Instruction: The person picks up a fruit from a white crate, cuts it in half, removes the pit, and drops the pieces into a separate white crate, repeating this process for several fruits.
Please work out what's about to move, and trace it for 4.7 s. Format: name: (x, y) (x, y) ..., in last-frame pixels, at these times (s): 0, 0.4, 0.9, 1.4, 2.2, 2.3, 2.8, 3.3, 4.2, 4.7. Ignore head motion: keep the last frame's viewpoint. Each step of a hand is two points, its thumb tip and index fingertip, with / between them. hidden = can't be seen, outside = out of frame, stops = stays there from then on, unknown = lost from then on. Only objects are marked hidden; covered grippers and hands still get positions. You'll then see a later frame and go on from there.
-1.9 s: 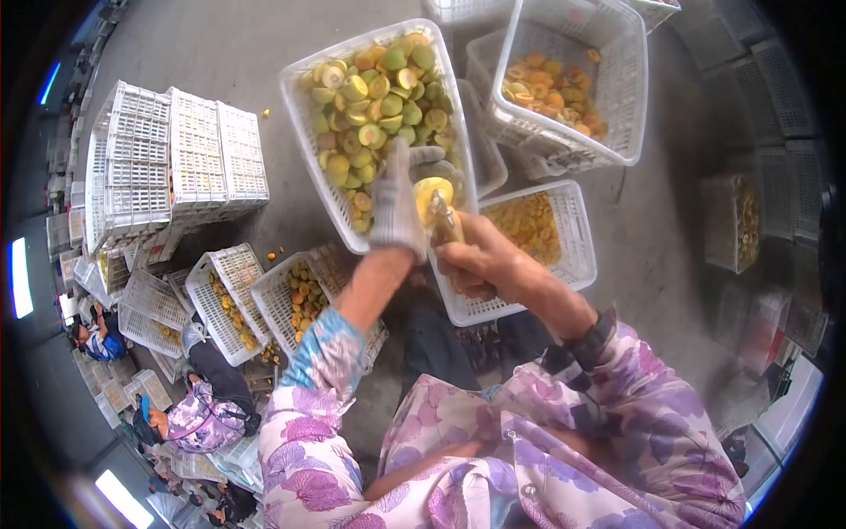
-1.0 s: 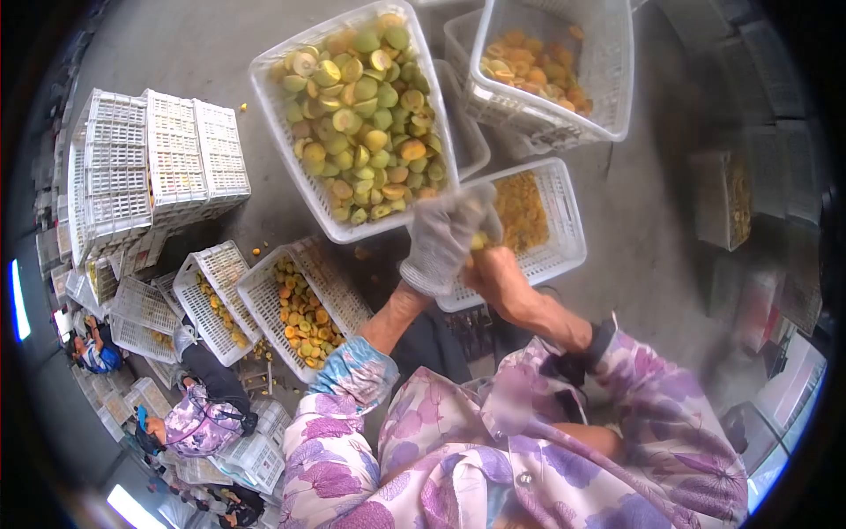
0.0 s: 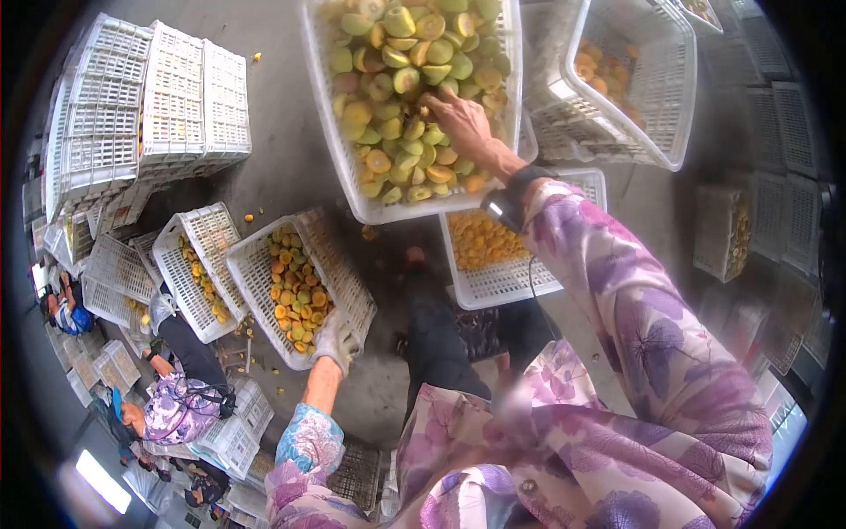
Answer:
small pitting knife: hidden hidden (534, 234) (498, 193) (509, 229) (522, 253) (550, 287) (564, 256) (607, 307) hidden
yellow peach half: (430, 106) (435, 131) (422, 203) (495, 182) (505, 212) (511, 222) (546, 252) hidden hidden hidden
left hand: (336, 311)/(341, 311) (340, 251)/(370, 241) (387, 160)/(426, 169) (459, 130)/(494, 140) (486, 149)/(517, 180) (484, 160)/(515, 195) (534, 195)/(543, 234) (315, 401)/(317, 404) (410, 463)/(403, 454) (389, 427)/(396, 420)
right hand: (438, 116)/(428, 104) (426, 140)/(440, 140) (538, 250)/(536, 236) (503, 213)/(515, 199) (520, 254)/(526, 246) (523, 290)/(526, 281) (547, 305)/(540, 290) (570, 271)/(568, 268) (601, 313)/(601, 317) (423, 30)/(432, 43)

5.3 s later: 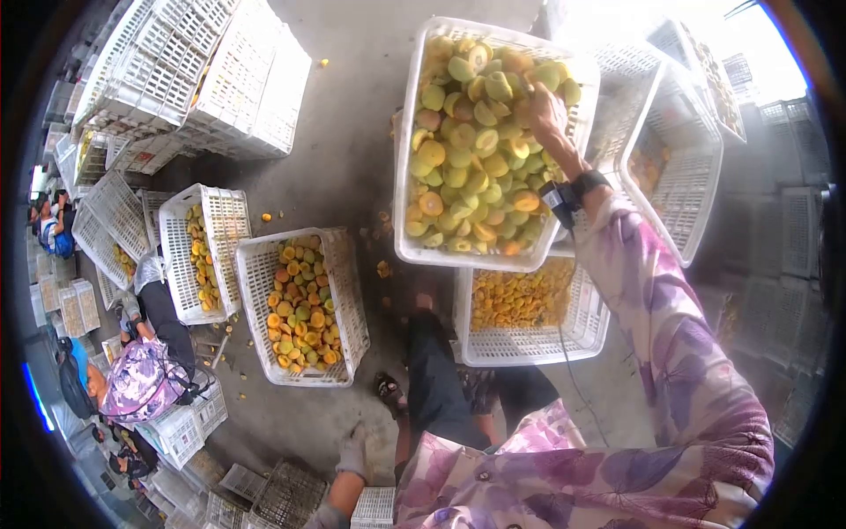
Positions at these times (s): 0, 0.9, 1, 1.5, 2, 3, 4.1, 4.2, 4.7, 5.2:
small pitting knife: hidden (492, 274) (489, 272) (505, 267) (500, 267) (513, 263) hidden hidden hidden (482, 298)
green peach half: (531, 90) (482, 261) (490, 261) (510, 261) (507, 262) (518, 257) (380, 336) (342, 326) hidden hidden
green peach half: hidden hidden hidden hidden hidden hidden hidden hidden (484, 185) (438, 283)
left hand: (362, 420)/(374, 417) (452, 230)/(478, 234) (461, 230)/(484, 237) (466, 219)/(502, 250) (467, 223)/(502, 254) (483, 207)/(512, 242) (392, 333)/(392, 325) (373, 363)/(370, 349) (429, 343)/(427, 322) (428, 268)/(449, 263)
right hand: (522, 99)/(530, 92) (501, 294)/(507, 280) (496, 293)/(504, 277) (497, 284)/(514, 271) (503, 291)/(518, 274) (519, 286)/(525, 266) (554, 325)/(550, 322) (535, 284)/(534, 283) (481, 184)/(481, 194) (471, 314)/(481, 301)

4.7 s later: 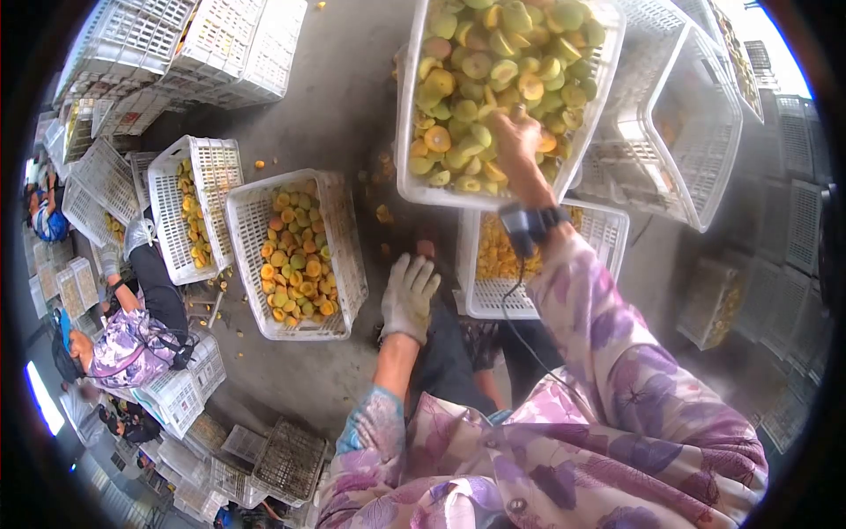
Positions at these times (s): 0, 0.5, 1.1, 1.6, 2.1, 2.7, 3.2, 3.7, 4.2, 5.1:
small pitting knife: hidden (499, 239) (509, 231) (529, 250) (525, 248) (556, 293) (587, 285) (595, 296) (614, 262) (652, 177)
green peach half: (500, 116) (450, 219) (515, 220) (523, 225) (538, 234) hidden hidden (590, 252) (327, 253) hidden
left hand: (435, 291)/(433, 267) (439, 201)/(463, 197) (493, 192)/(518, 191) (526, 187)/(528, 215) (532, 190)/(547, 208) (591, 231)/(567, 252) (605, 212)/(590, 235) (590, 182)/(601, 215) (321, 320)/(321, 297) (662, 443)/(658, 415)
right hand: (496, 115)/(496, 126) (486, 257)/(498, 243) (504, 250)/(521, 241) (523, 279)/(524, 278) (523, 273)/(531, 269) (552, 315)/(555, 315) (581, 316)/(583, 319) (601, 304)/(604, 293) (615, 273)/(614, 271) (662, 185)/(662, 184)

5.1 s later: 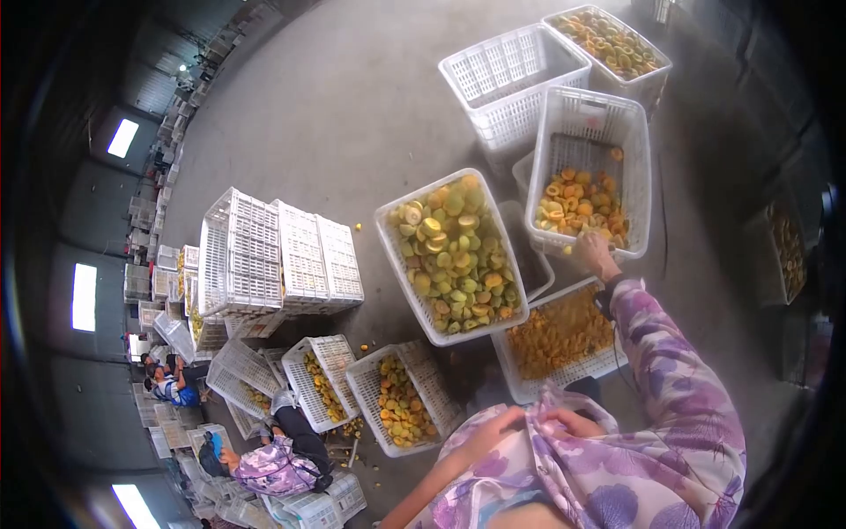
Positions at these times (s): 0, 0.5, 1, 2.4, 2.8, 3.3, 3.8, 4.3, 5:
small pitting knife: (568, 250) (568, 251) (569, 250) (568, 249) (569, 249) (569, 250) (576, 245) (572, 337) (627, 303)
left hand: (524, 435)/(532, 419) (544, 423)/(544, 413) (552, 443)/(549, 428) (549, 447)/(533, 418) (545, 446)/(537, 415) (411, 461)/(421, 458) (433, 446)/(432, 438) (494, 406)/(493, 404) (475, 388)/(480, 377)
right hand: (579, 249)/(582, 247) (576, 247)/(581, 242) (579, 248)/(583, 243) (585, 249)/(584, 245) (585, 249)/(584, 244) (585, 249)/(581, 244) (588, 250)/(583, 242) (562, 349)/(563, 351) (625, 316)/(625, 304)

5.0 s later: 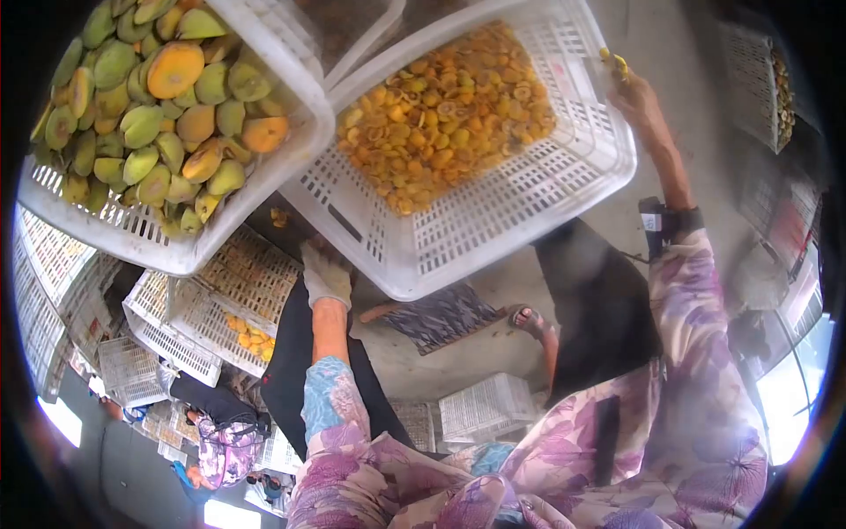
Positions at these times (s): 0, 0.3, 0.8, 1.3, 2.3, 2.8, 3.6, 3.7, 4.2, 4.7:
small pitting knife: (617, 66) (609, 60) (553, 79) (690, 73) hidden hidden (103, 75) (126, 113) (70, 164) (199, 293)
orange peach half: (174, 69) (174, 69) (174, 69) (174, 69) (174, 69) (174, 69) (174, 69) (172, 70) (136, 140) (190, 306)
white crate of peach pits: (456, 143) (456, 136) (401, 163) (389, 189) stops
left hand: (325, 266)/(322, 245) (336, 215)/(326, 213) (296, 259)/(292, 256) (252, 314)/(245, 291) (216, 388)/(205, 384) (233, 401)/(222, 393) (153, 326)/(149, 287) (156, 312)/(155, 271) (176, 302)/(179, 252) (168, 349)/(159, 324)
right hand: (616, 93)/(609, 65) (610, 73)/(605, 59) (547, 102)/(544, 74) (682, 106)/(691, 96) (697, 229)/(695, 229) (701, 205)/(700, 206) (140, 81)/(125, 65) (129, 109)/(129, 95) (117, 185)/(122, 164) (221, 306)/(209, 285)

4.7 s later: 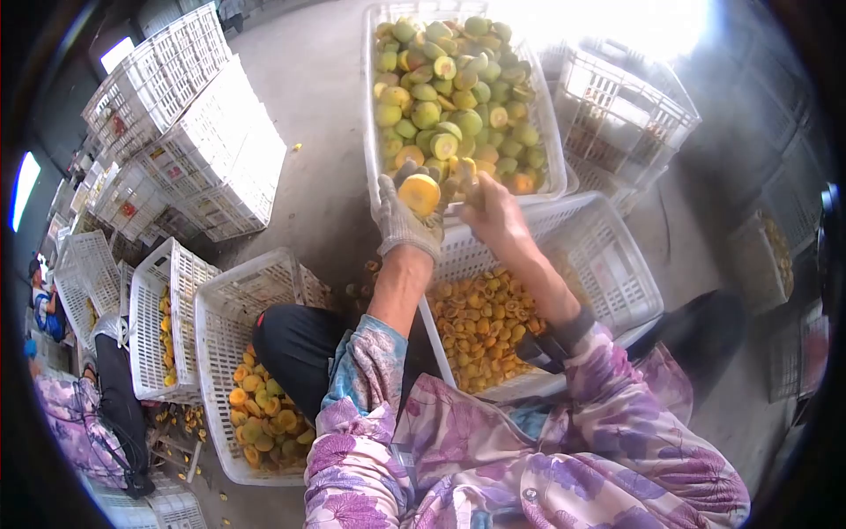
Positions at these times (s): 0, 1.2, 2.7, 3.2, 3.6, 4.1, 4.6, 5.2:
small pitting knife: (468, 179) (541, 220) (519, 239) (512, 271) (517, 264) (509, 249) (514, 284) (523, 199)
orange peach half: (419, 194) (507, 196) (512, 210) (510, 242) (500, 238) (510, 234) (512, 258) hidden
left hand: (384, 176)/(402, 165) (485, 166)/(511, 171) (526, 169)/(520, 195) (531, 192)/(524, 221) (512, 178)/(520, 216) (519, 186)/(520, 218) (541, 200)/(533, 243) (276, 181)/(260, 186)
right hand: (460, 205)/(468, 189) (533, 244)/(532, 231) (515, 269)/(513, 267) (506, 304)/(504, 291) (511, 295)/(508, 275) (508, 275)/(516, 256) (512, 310)/(509, 312) (526, 220)/(528, 218)

